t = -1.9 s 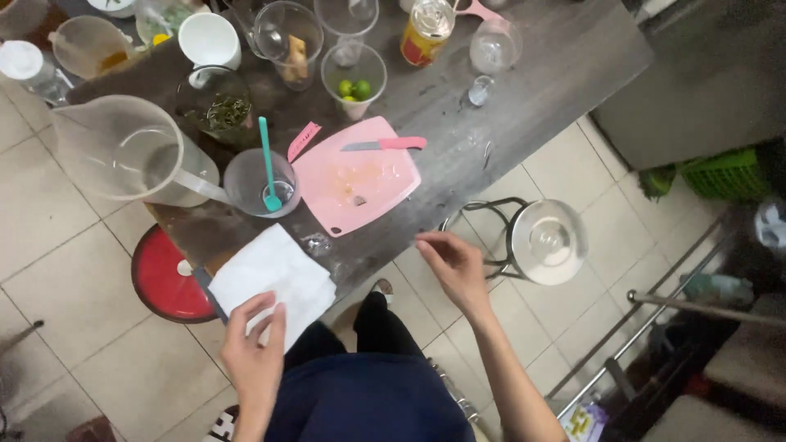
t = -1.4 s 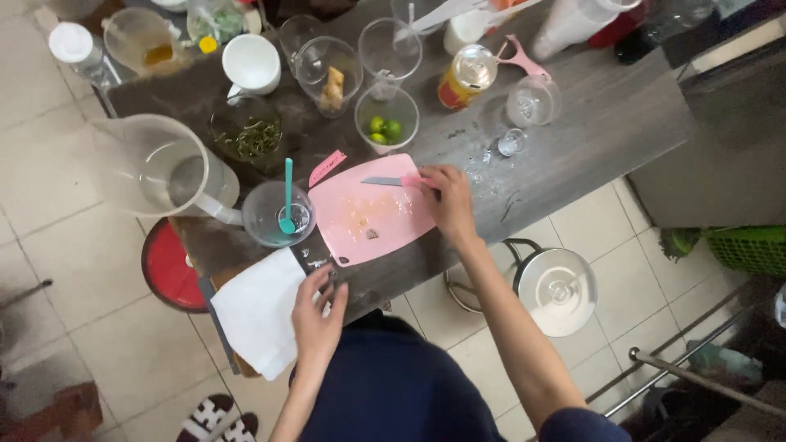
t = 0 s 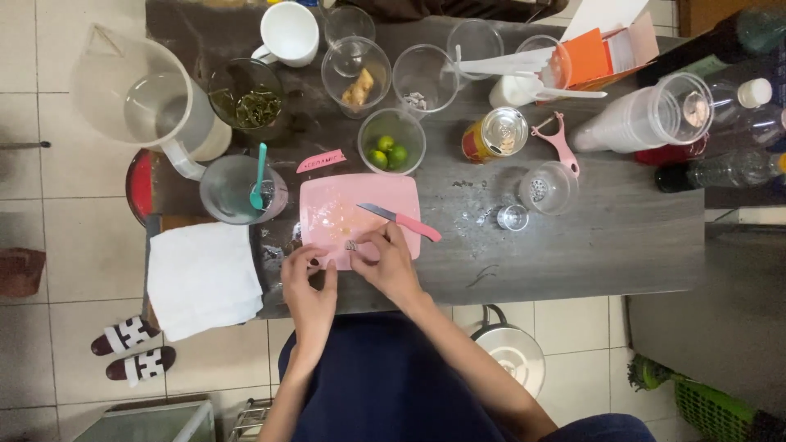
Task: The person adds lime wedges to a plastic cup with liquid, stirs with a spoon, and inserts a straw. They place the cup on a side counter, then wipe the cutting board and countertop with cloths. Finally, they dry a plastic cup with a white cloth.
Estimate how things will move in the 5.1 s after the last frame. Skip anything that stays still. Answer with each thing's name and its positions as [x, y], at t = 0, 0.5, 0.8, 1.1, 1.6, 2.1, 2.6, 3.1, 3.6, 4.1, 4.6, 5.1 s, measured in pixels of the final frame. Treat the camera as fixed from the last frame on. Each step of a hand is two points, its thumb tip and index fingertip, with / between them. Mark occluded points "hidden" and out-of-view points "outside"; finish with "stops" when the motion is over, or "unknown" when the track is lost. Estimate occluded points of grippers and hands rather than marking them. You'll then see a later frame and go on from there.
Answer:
pink cutting board: [360, 219] [360, 219] [360, 219] [360, 219] [360, 219] [360, 219] [360, 219] [360, 219] [360, 219] [360, 219] [360, 221] [388, 245]
pink-handled paring knife: [398, 220] [398, 220] [398, 220] [398, 220] [398, 220] [398, 220] [398, 220] [400, 220] [465, 217] [454, 198] stops
small grey-brown food scrap: [350, 246] [352, 245] [357, 248] [396, 264] [450, 202] [415, 92] hidden hidden hidden hidden hidden hidden
left hand: [331, 260]/[323, 253] [343, 260]/[338, 252] [340, 263]/[337, 253] [350, 267]/[351, 259] [368, 258]/[369, 248] [354, 274]/[353, 265] [330, 263]/[325, 251] [302, 272]/[298, 263] [305, 272]/[302, 264] [312, 259]/[305, 250] [308, 266]/[284, 241] [339, 284]/[316, 260]
right hand: [351, 258]/[360, 245] [353, 254]/[361, 245] [355, 261]/[362, 251] [394, 267]/[396, 257] [451, 206]/[459, 208] [420, 97]/[424, 98] [442, 139]/[440, 140] [414, 234]/[416, 220] [482, 235]/[475, 227] [461, 213]/[463, 201] [429, 230]/[434, 215] [448, 249]/[447, 237]

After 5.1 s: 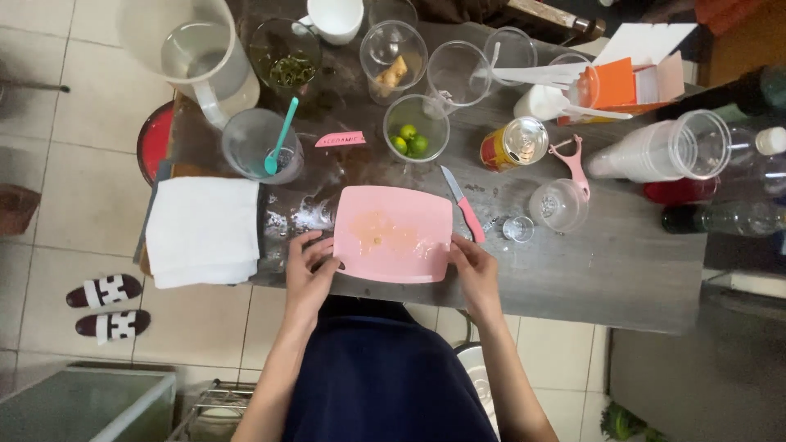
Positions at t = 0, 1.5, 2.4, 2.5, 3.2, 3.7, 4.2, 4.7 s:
pink cutting board: [392, 233] [386, 231] [386, 231] [386, 231] [381, 242] [385, 245] [374, 252] [367, 265]
white cloth: [203, 231] [329, 310] [449, 290] [448, 286] [368, 316] [211, 227] [204, 237] [204, 237]
left hand: [338, 261]/[319, 234] [282, 313]/[282, 303] [327, 265]/[315, 240] [331, 267]/[317, 239] [329, 265]/[329, 247] [337, 266]/[332, 244] [322, 274]/[318, 251] [315, 289]/[309, 262]
right hand: [451, 247]/[450, 236] [354, 326]/[338, 304] [447, 292]/[462, 287] [448, 288]/[455, 280] [377, 328]/[390, 324] [207, 267]/[179, 245] [225, 267]/[219, 240] [216, 217]/[224, 166]

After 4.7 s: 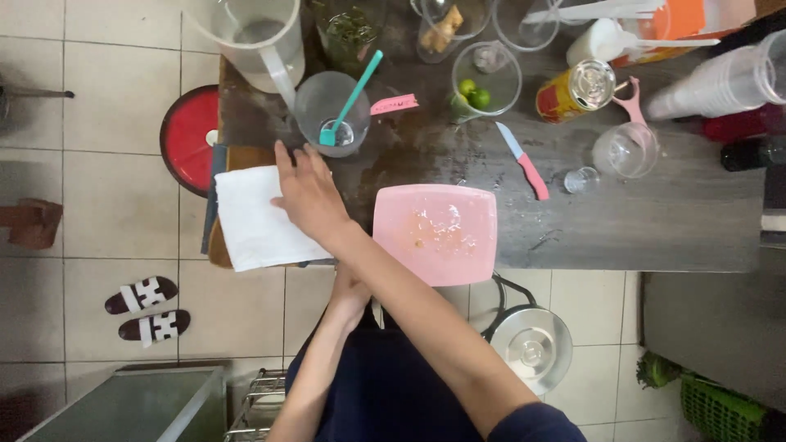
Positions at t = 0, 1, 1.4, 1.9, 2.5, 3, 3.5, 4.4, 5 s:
pink cutting board: [435, 233] [408, 235] [416, 212] [419, 213] [419, 213] [419, 213] [423, 214] [417, 223] [423, 216]
white cloth: [268, 217] [268, 217] [268, 217] [280, 238] [258, 234] [259, 220] stops
brown cloth: [249, 157] [244, 169] [256, 176] [272, 184] [484, 300] [515, 269] [488, 238] [466, 187] [416, 177]
left hand: [382, 264]/[367, 239] [356, 258]/[359, 234] [369, 251]/[369, 231] [261, 217]/[251, 214] [245, 207]/[247, 210] [368, 253]/[351, 235] [381, 242]/[376, 229] [369, 243]/[365, 225] [369, 231]/[363, 214]
right hand: [276, 201]/[280, 146] [271, 181]/[265, 164] [271, 204]/[261, 181] [264, 197]/[251, 169] [512, 309]/[515, 310] [513, 287]/[569, 252] [478, 240]/[512, 231] [453, 209]/[452, 168] [417, 208]/[399, 170]

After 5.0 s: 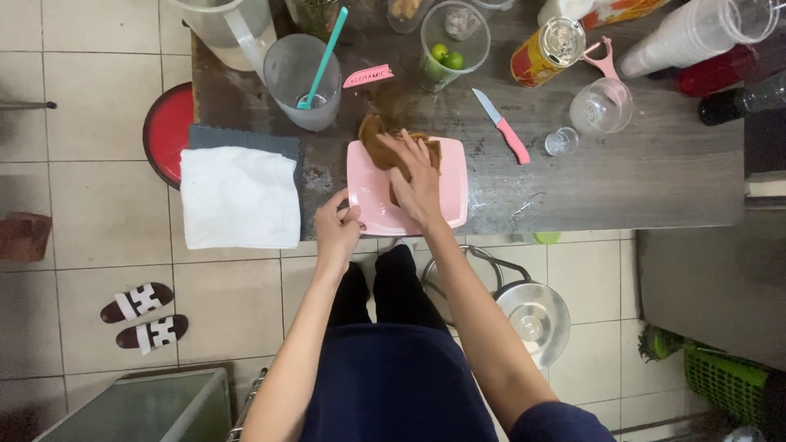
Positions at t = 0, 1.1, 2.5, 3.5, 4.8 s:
pink cutting board: [407, 187] [406, 187] [395, 232] [367, 300] [365, 276]
brown cloth: [398, 150] [460, 173] [462, 140] [387, 130] [364, 206]
left hand: [355, 206]/[348, 191] [358, 208]/[351, 191] [345, 263]/[341, 241] [317, 333]/[309, 316] [321, 292]/[316, 274]
right hand: [400, 178]/[379, 141] [445, 193]/[430, 164] [447, 164]/[444, 116] [393, 155]/[358, 127] [394, 223]/[358, 208]

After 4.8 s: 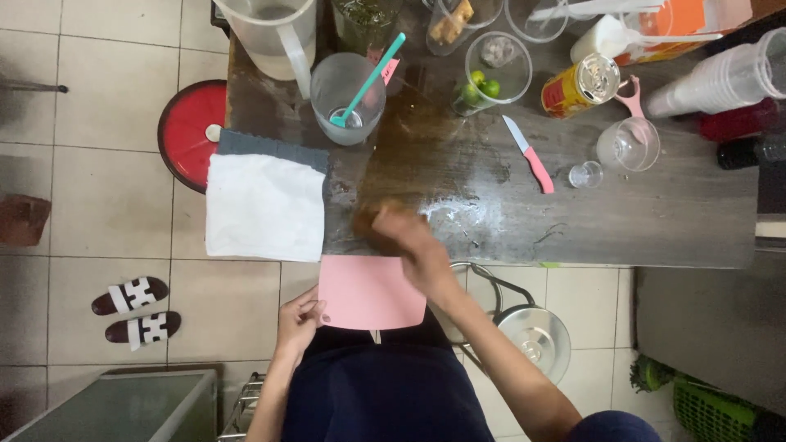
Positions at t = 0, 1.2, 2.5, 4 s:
pink cutting board: [372, 290] [375, 295] [397, 305] [484, 302]
brown cloth: [383, 222] [395, 233] [507, 218] [581, 212]
left hand: [325, 303]/[321, 284] [322, 311]/[321, 293] [342, 322]/[338, 301] [451, 317]/[435, 299]
right hand: [411, 242]/[378, 225] [418, 246]/[385, 229] [517, 238]/[505, 214] [598, 205]/[640, 188]

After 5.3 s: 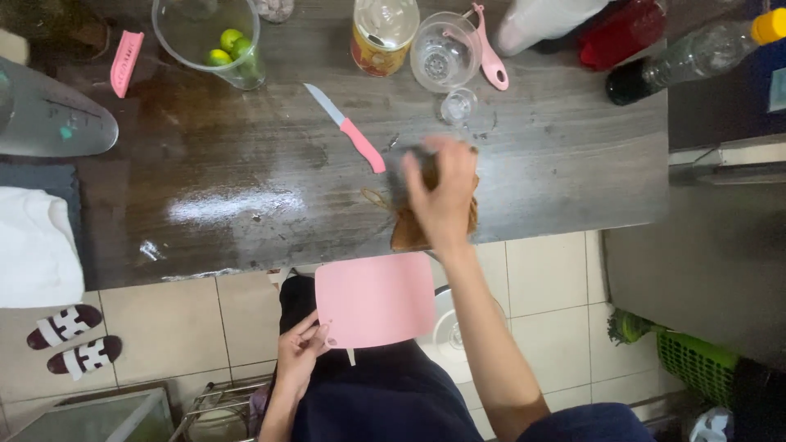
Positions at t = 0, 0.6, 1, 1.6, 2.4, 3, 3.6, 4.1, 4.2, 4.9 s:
pink cutting board: [375, 300] [352, 304] [349, 304] [349, 304] [308, 307] [315, 312] [305, 323] [303, 318] [304, 317] [297, 330]
pink-handled paring knife: [346, 126] [367, 131] [527, 152] [512, 148] stops
brown cloth: [430, 209] [440, 198] [440, 198] [354, 123] [248, 234] [354, 192] [247, 118] [421, 169] [417, 190] [211, 138]
left hand: [326, 327]/[320, 309] [304, 337]/[297, 318] [302, 336]/[294, 318] [300, 338]/[293, 321] [264, 342]/[257, 324] [270, 350]/[265, 333] [258, 363]/[253, 344] [257, 360]/[251, 343] [259, 357]/[255, 340] [250, 370]/[249, 353]
right hand: [409, 157]/[421, 150] [388, 160]/[394, 157] [558, 168]/[557, 167] [326, 137]/[317, 88] [221, 271]/[196, 255] [334, 221]/[311, 178] [207, 135]/[184, 90] [400, 180]/[402, 137] [399, 198]/[406, 158] [178, 166]/[141, 126]

